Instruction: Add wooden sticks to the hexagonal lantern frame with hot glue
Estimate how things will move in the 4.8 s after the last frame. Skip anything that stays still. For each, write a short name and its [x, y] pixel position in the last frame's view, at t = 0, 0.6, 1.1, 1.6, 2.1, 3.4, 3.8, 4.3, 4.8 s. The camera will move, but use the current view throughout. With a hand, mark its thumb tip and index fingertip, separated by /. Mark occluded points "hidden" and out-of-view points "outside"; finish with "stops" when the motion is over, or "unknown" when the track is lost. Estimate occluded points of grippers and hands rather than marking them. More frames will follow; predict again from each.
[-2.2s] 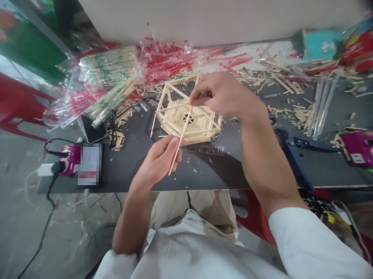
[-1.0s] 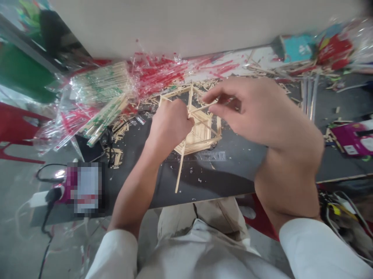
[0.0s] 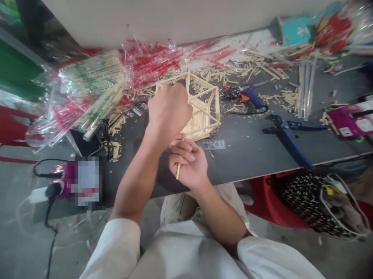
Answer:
long wooden stick: [181, 147] [180, 149] [177, 155] [197, 149] [195, 149] [199, 151] [206, 151] [212, 148] [218, 140]
blue cutting pliers: [287, 133] [287, 133] [287, 133] [287, 133] [287, 133] [287, 133] [287, 133] [293, 131] [266, 162]
left hand: [187, 101]/[185, 103] [184, 106]/[184, 107] [185, 102]/[182, 93] [192, 156]/[190, 157] [189, 153]/[189, 152] [192, 154]/[190, 153] [194, 154]/[193, 152] [195, 153]/[194, 151] [199, 154]/[200, 149]
right hand: [180, 138]/[183, 138] [181, 137]/[184, 139] [173, 151]/[174, 159] [200, 159]/[205, 161] [200, 155]/[198, 156] [200, 156]/[198, 156] [238, 151]/[234, 141] [283, 143]/[305, 122] [265, 167]/[264, 170]

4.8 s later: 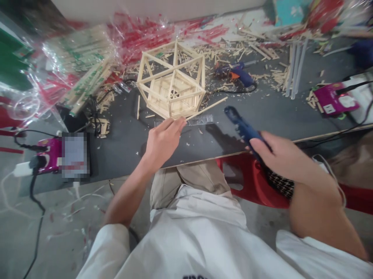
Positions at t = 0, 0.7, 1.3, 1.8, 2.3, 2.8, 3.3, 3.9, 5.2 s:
long wooden stick: [203, 111] [206, 121] [205, 122] [208, 124] [205, 127] [207, 127] [205, 128] [203, 137] [184, 143]
blue cutting pliers: [251, 136] [203, 141] [198, 143] [197, 144] [196, 145] [199, 145] [198, 145] [203, 152] [233, 126]
left hand: [183, 124]/[187, 123] [188, 133]/[189, 132] [185, 134]/[188, 133] [184, 135]/[185, 138] [182, 139]/[185, 140] [184, 139]/[186, 139] [184, 139]/[186, 138] [189, 147]/[190, 146] [182, 148]/[187, 145]
right hand: [248, 140]/[248, 145] [208, 153]/[198, 143] [198, 160]/[199, 143] [197, 161]/[199, 142] [197, 162]/[195, 145] [199, 164]/[196, 146] [198, 163]/[195, 148] [202, 161]/[207, 168] [233, 134]/[243, 131]

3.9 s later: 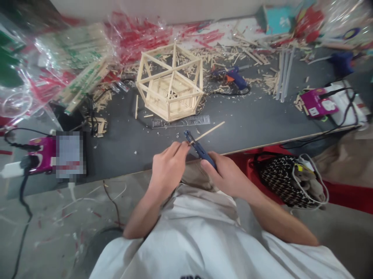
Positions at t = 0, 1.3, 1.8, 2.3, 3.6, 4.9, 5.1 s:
long wooden stick: [201, 136] [183, 142] [167, 81] hidden [172, 74] [124, 55] [114, 56]
blue cutting pliers: [201, 151] [229, 127] [238, 112] [229, 103] stops
blue hot glue gun with orange trigger: [234, 77] [234, 77] [234, 77] [234, 77] [234, 77] [258, 34] [238, 39]
left hand: [187, 146]/[188, 145] [181, 147]/[185, 144] [164, 81]/[158, 98] unknown
right hand: [200, 160]/[205, 167] [229, 134]/[238, 131] [237, 117]/[240, 102] [204, 44]/[195, 45] [170, 71]/[170, 76] [229, 64]/[245, 42] unknown

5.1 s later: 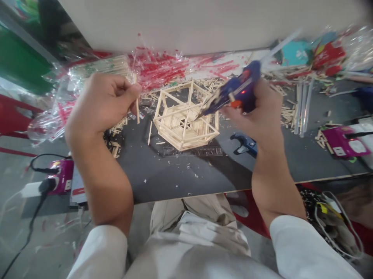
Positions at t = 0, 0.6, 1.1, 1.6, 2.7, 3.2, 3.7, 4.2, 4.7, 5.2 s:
long wooden stick: [137, 99] [149, 106] [147, 105] [148, 106] [157, 114] [169, 123] [180, 129] [185, 129] stops
blue hot glue gun with orange trigger: [258, 83] [197, 95] [196, 100] [199, 96] [209, 83] [212, 78] [215, 73] [228, 63] [234, 59] [239, 56]
left hand: [139, 89]/[134, 108] [153, 100]/[145, 115] [151, 100]/[142, 114] [151, 99]/[142, 116] [159, 106]/[150, 121] [171, 114]/[159, 128] [182, 118]/[170, 128] [187, 117]/[176, 130] [188, 115]/[179, 128] [189, 115]/[182, 125]

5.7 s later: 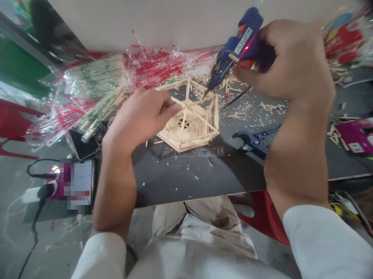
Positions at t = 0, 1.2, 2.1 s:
blue hot glue gun with orange trigger: [240, 48] [241, 52] [237, 56]
left hand: [179, 109]/[170, 117] [180, 140]/[184, 122] [179, 140]/[185, 120]
right hand: [232, 74]/[241, 58] [235, 77]/[244, 64] [232, 78]/[247, 68]

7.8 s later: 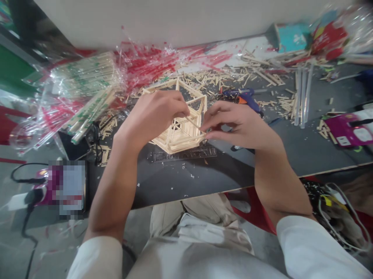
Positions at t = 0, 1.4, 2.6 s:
left hand: [183, 110]/[190, 117] [179, 108]/[180, 116] [185, 116]/[189, 123]

